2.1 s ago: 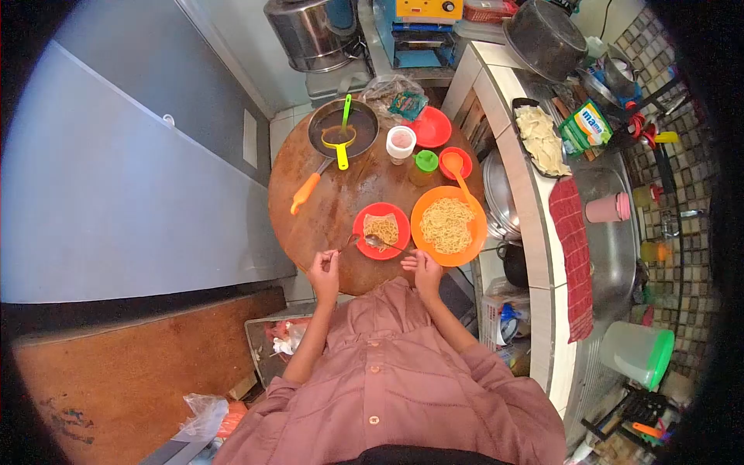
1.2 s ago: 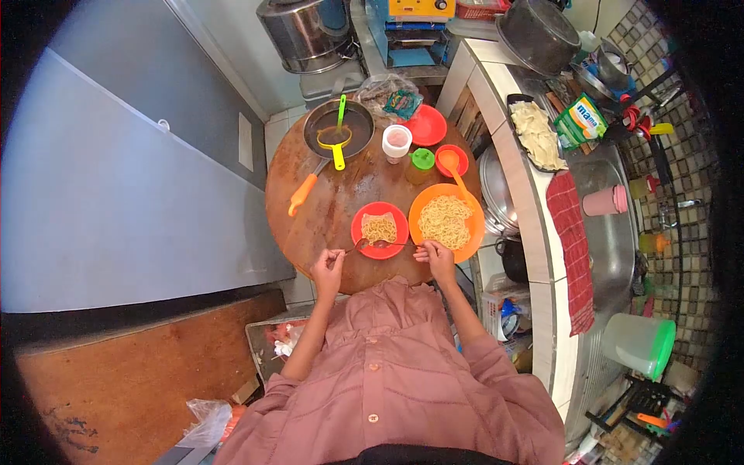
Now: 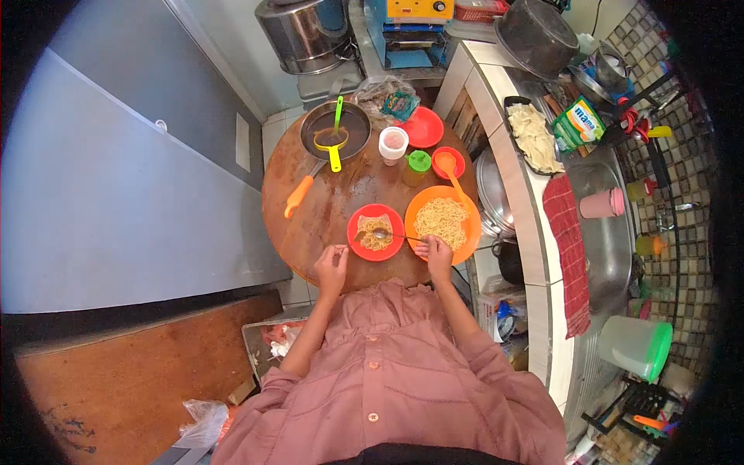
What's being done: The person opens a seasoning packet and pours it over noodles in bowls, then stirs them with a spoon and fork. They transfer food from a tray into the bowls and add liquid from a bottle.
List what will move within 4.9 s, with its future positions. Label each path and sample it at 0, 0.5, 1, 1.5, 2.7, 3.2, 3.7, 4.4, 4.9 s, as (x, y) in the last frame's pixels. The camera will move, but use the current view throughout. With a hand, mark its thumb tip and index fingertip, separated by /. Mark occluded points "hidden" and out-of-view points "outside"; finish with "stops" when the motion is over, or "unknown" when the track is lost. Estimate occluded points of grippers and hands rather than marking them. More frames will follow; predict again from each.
long metal spoon: (399, 236) (387, 238) (392, 239) (399, 243) (401, 238) (392, 234) (387, 225) (393, 221) (397, 234)
right hand: (433, 236)/(424, 239) (418, 232)/(410, 237) (425, 236)/(417, 240) (429, 239)/(425, 242) (427, 229)/(424, 232) (416, 226)/(413, 229) (410, 224)/(407, 227) (419, 221)/(416, 223) (425, 233)/(421, 236)

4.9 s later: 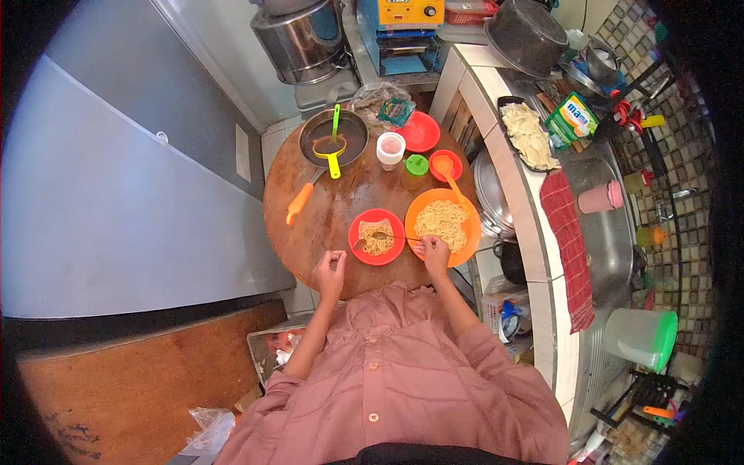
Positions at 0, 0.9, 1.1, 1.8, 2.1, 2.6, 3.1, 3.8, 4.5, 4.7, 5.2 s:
long metal spoon: (398, 237) (400, 239) (401, 235) (397, 238) (390, 244) (404, 240) (399, 236) (397, 231) (395, 235) (399, 233) (447, 235)
right hand: (425, 235)/(421, 239) (430, 237)/(425, 241) (429, 234)/(424, 238) (430, 251)/(423, 250) (425, 254)/(415, 253) (433, 253)/(424, 251) (421, 249)/(415, 246) (415, 240)/(410, 236) (423, 242)/(416, 240) (425, 239)/(419, 238) (471, 255)/(464, 250)

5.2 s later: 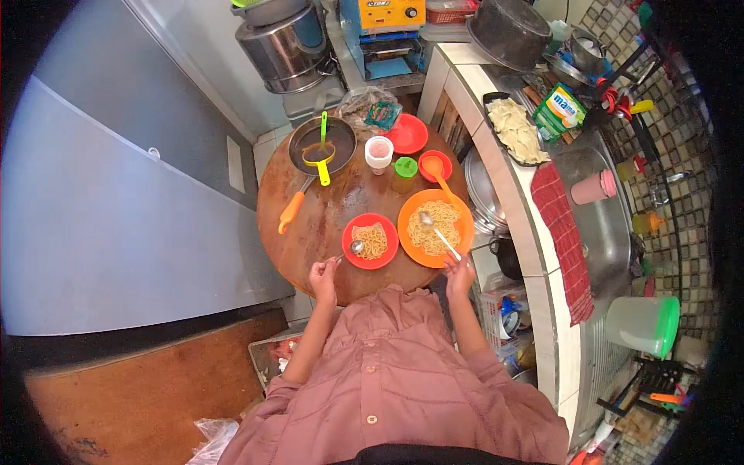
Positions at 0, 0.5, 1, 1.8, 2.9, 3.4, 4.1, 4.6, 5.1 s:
red bowl with noodles: (370, 241) (370, 241) (370, 241) (370, 241) (369, 240) (369, 240) (335, 240) (290, 224) (288, 222)
metal spoon: (348, 253) (348, 251) (349, 251) (361, 249) (400, 247) (457, 235) (454, 242) stops
long metal spoon: (439, 235) (462, 242) stops
left hand: (330, 259)/(328, 265) (329, 262)/(327, 260) (333, 264)/(334, 262) (347, 266)/(350, 262) (361, 263)/(348, 254) (360, 262)/(348, 251) (330, 264)/(318, 253) (283, 245)/(274, 235) (272, 241)/(284, 242)
right hand: (465, 253)/(458, 250) (479, 261)/(472, 263) (369, 248)/(370, 246) (355, 263)/(347, 267) (405, 259)/(406, 258) (454, 248)/(459, 243) (442, 266)/(460, 252) (427, 279)/(444, 261) (432, 279)/(446, 262)

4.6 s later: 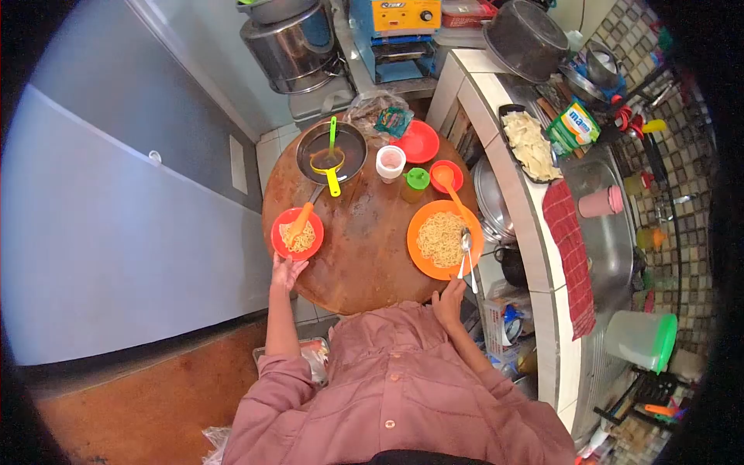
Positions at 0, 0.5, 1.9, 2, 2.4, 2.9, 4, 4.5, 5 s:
empty red bowl: (416, 141) (416, 141) (415, 141) (416, 140) (427, 135) (437, 136) (430, 129) (370, 264) (366, 252)
left hand: (291, 255)/(281, 244) (280, 251)/(291, 251) (355, 360)/(357, 362) (357, 357)/(359, 359) (344, 349)/(346, 350) (337, 317)/(338, 317) (337, 296)/(339, 293) (352, 281)/(351, 276) (351, 268)/(349, 265)
right hand: (437, 292)/(453, 275) (441, 293)/(455, 276) (434, 145)/(442, 147) (437, 145)/(443, 148) (445, 132)/(450, 132) (459, 141)/(456, 144) (464, 131)/(462, 130) (397, 253)/(395, 250) (409, 198)/(429, 177)

